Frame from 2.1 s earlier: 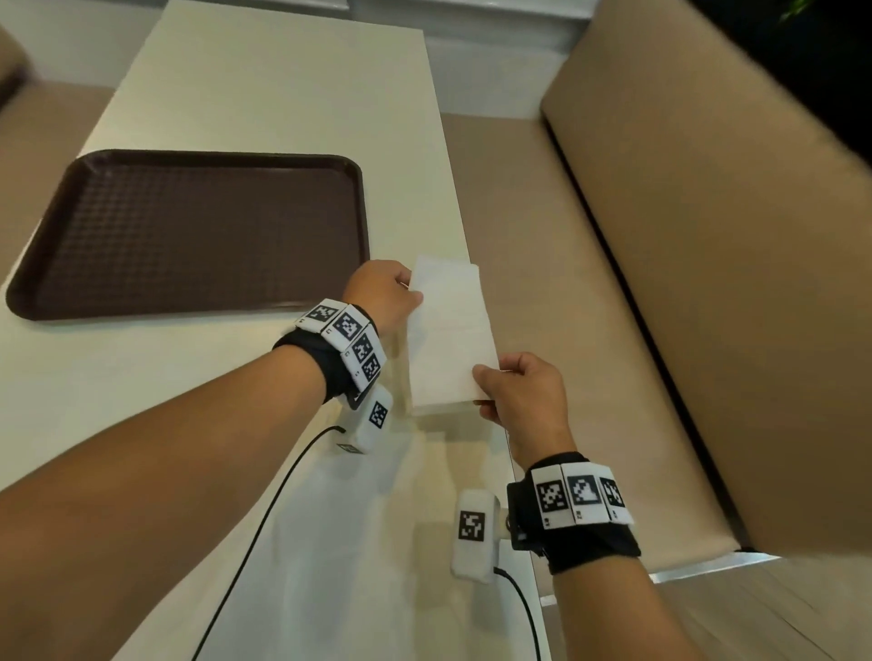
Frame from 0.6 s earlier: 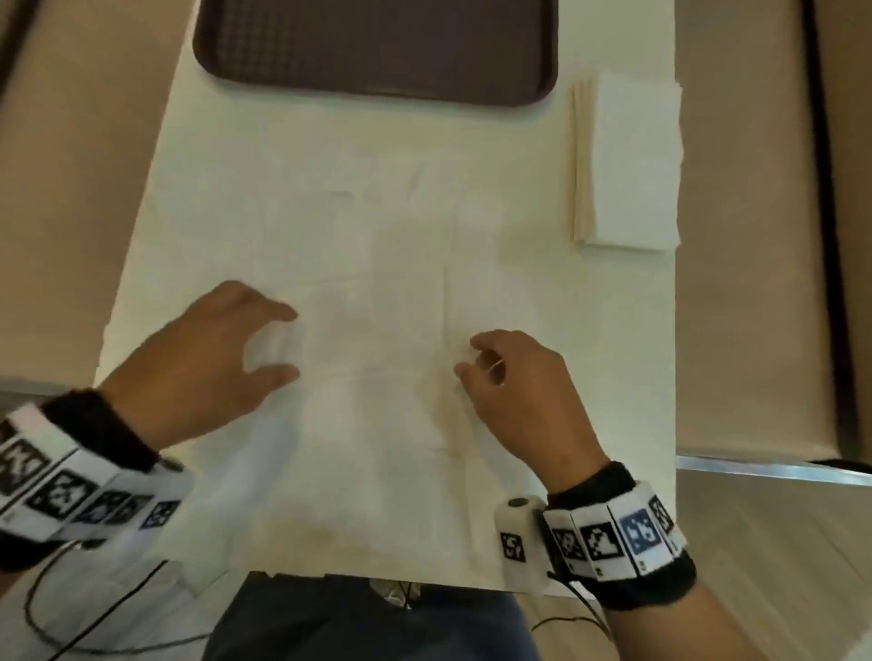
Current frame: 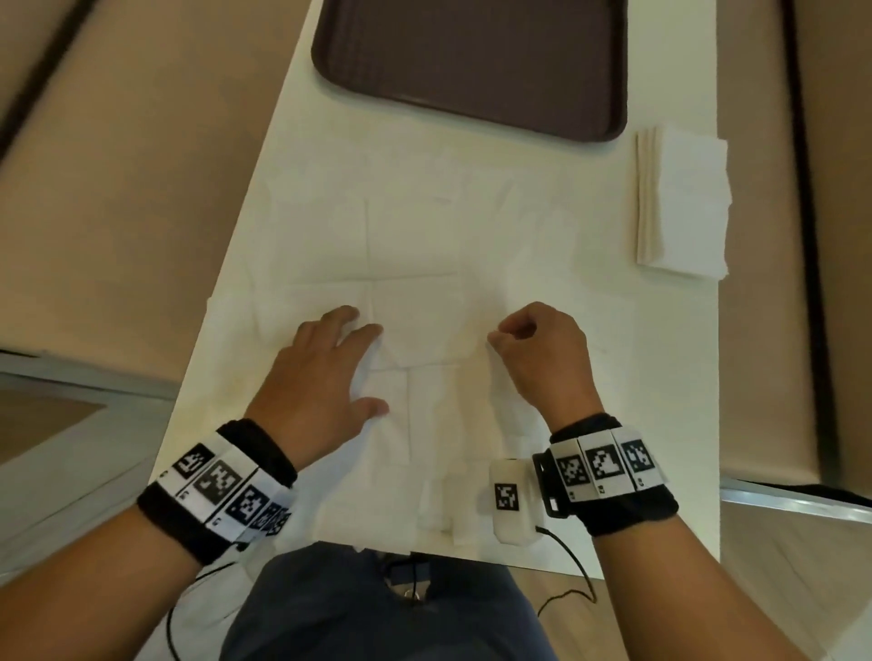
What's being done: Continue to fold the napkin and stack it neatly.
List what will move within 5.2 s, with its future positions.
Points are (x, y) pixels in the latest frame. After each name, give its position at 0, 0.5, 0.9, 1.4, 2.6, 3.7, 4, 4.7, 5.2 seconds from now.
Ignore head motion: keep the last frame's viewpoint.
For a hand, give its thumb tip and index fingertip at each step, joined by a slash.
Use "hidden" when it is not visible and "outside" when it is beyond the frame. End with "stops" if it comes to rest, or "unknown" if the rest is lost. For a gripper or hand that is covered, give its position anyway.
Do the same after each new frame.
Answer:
white paper napkin: (372, 284) (372, 284) (369, 282) (376, 286) (432, 260) (723, 190) (726, 181) (695, 199) (693, 201)
left hand: (390, 404)/(376, 324) (371, 373)/(376, 343) (362, 367)/(361, 361) (377, 396)/(370, 320) (404, 306)/(407, 261) (718, 124)/(727, 123) (699, 120)/(700, 129) (676, 143)/(675, 116) (691, 189)/(705, 154)
right hand: (496, 327)/(502, 326) (487, 306)/(496, 306) (434, 277)/(461, 292) (441, 334)/(451, 285) (465, 267)/(468, 288) (725, 237)/(713, 236) (739, 238)/(738, 230) (721, 239)/(738, 232) (660, 231)/(701, 191)

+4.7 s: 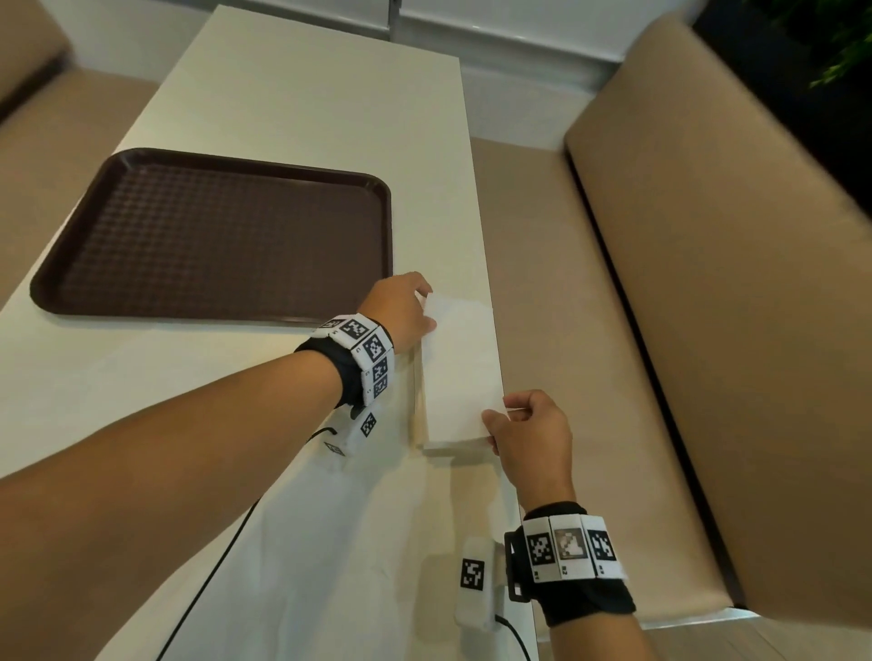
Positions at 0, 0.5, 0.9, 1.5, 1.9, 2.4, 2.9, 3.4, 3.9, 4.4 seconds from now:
white paper napkin: hidden hidden hidden outside outside outside outside outside outside (203, 602)
left hand: (434, 319)/(430, 295) (463, 356)/(473, 319) (451, 340)/(450, 291) outside/(36, 643) outside/(14, 611) outside outside outside outside/(144, 626) (175, 567)/(194, 543)
right hand: (491, 408)/(503, 399) (426, 411)/(465, 361) (429, 412)/(474, 363) (227, 577)/(269, 557) (196, 595)/(228, 572) (208, 595)/(241, 549) (188, 591)/(179, 590) outside (271, 645)/(225, 648) (320, 587)/(327, 550)

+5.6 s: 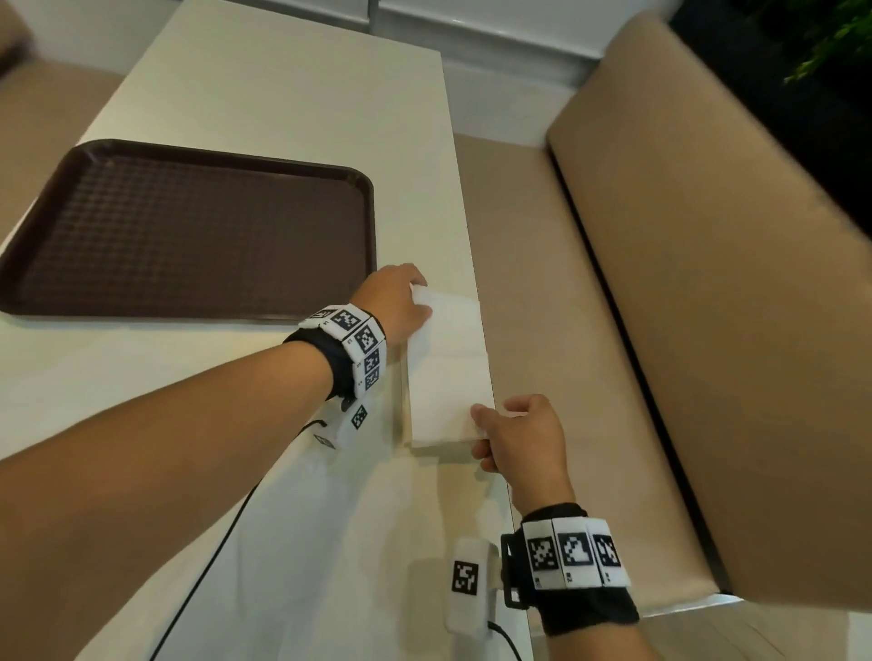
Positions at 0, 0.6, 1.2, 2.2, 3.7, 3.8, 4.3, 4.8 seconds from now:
white paper napkin: hidden hidden (238, 538) outside outside outside outside hidden
left hand: (427, 305)/(421, 289) (448, 310)/(446, 284) (154, 529)/(182, 441) (74, 549)/(81, 546) outside outside unknown
right hand: (482, 407)/(505, 404) (460, 430)/(457, 444) (343, 437)/(359, 420) (157, 550)/(180, 511) outside outside outside/(58, 467) unknown

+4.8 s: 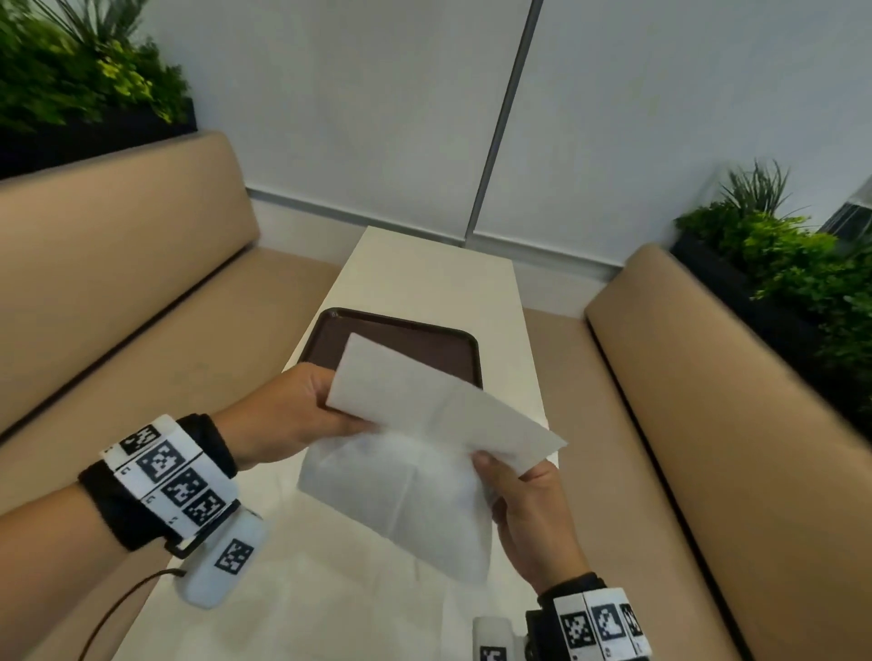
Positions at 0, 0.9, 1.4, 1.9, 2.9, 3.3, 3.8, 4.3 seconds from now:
white paper napkin: (422, 452) (443, 577) (471, 493) (519, 466) (535, 459) stops
left hand: (386, 423)/(391, 408) (405, 526)/(432, 514) (448, 489)/(481, 465) (501, 444)/(515, 428) (514, 435)/(520, 422) (513, 430)/(518, 417) (489, 420)/(489, 401) (328, 592)/(330, 529)
right hand: (480, 457)/(468, 439) (544, 527)/(500, 535) (548, 463)/(525, 450) (522, 502)/(526, 513) (556, 483)/(561, 483) (545, 476)/(567, 460) (517, 477)/(530, 447) (397, 583)/(403, 542)

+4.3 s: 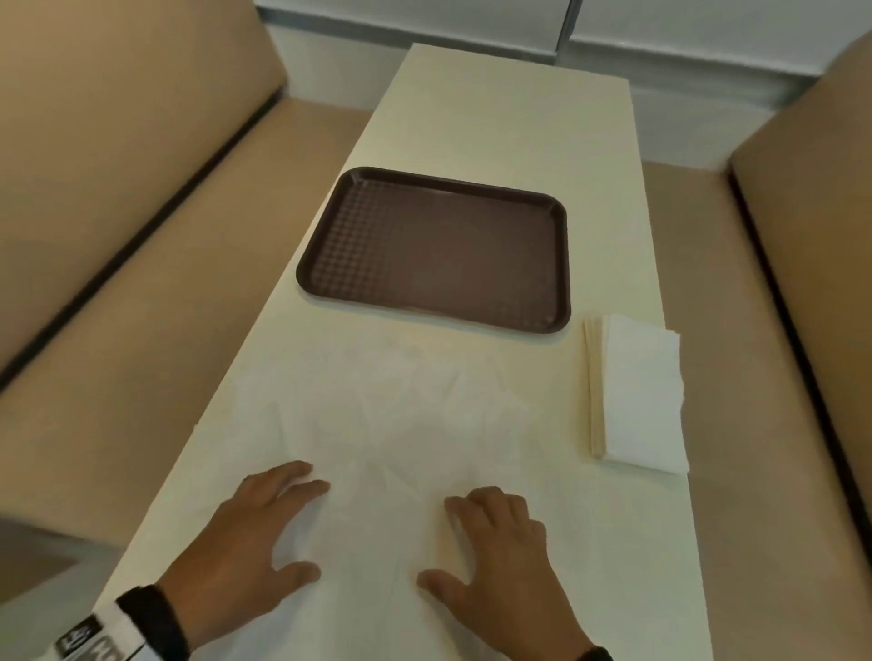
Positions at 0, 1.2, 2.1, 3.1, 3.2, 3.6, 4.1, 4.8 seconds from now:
white paper napkin: (381, 532) (371, 577) (415, 545) (578, 396) (596, 392) (645, 397) (650, 396) (652, 389)
left hand: (329, 571)/(336, 485) (330, 508)/(328, 507) (379, 495)/(390, 492) (554, 347)/(562, 342) (565, 338)/(570, 346) (606, 340)/(605, 336) (617, 345)/(611, 339) (620, 334)/(614, 329)
right hand: (418, 580)/(436, 506) (455, 528)/(452, 529) (451, 509)/(459, 484) (581, 458)/(576, 447) (608, 461)/(600, 453) (663, 464)/(658, 466) (672, 457)/(683, 458) (678, 446)/(700, 451)

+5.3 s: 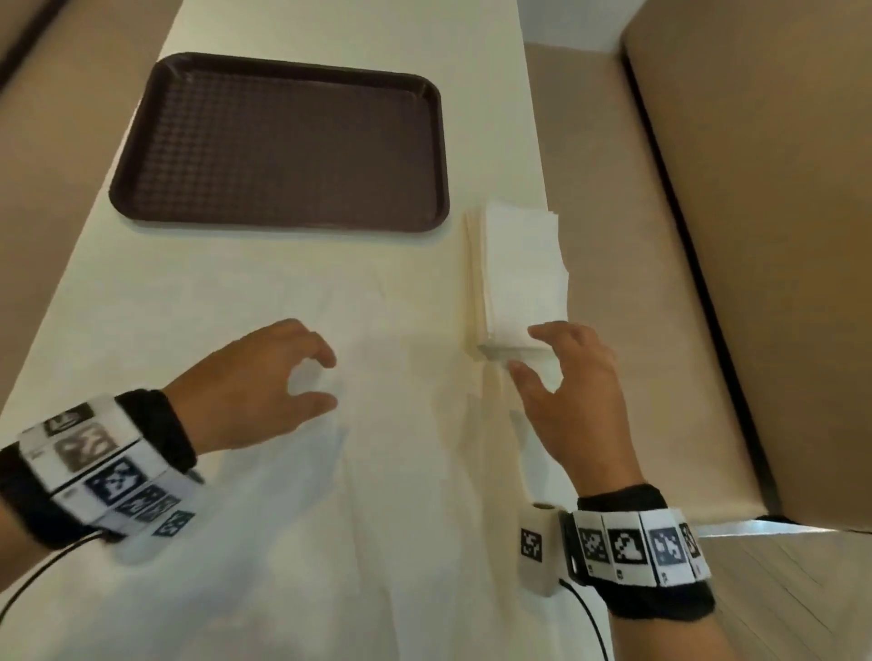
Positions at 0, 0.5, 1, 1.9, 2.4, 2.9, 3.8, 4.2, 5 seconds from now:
white paper napkin: hidden (266, 501) (266, 501) (259, 509) (279, 501) (294, 501) (331, 469) (325, 490) (386, 396)
left hand: (338, 400)/(339, 369) (222, 575)/(240, 503) (227, 573)/(240, 502) (219, 570)/(200, 563) (203, 404)/(187, 413) (191, 495)/(199, 396) (245, 466)/(248, 452) (250, 448)/(241, 449) (367, 347)/(373, 352)
right hand: (513, 362)/(528, 329) (457, 509)/(467, 486) (475, 468)/(489, 461) (422, 465)/(456, 434) (288, 563)/(306, 475) (354, 475)/(392, 405) (419, 437)/(425, 433) (410, 448)/(413, 424) (409, 392)/(417, 389)

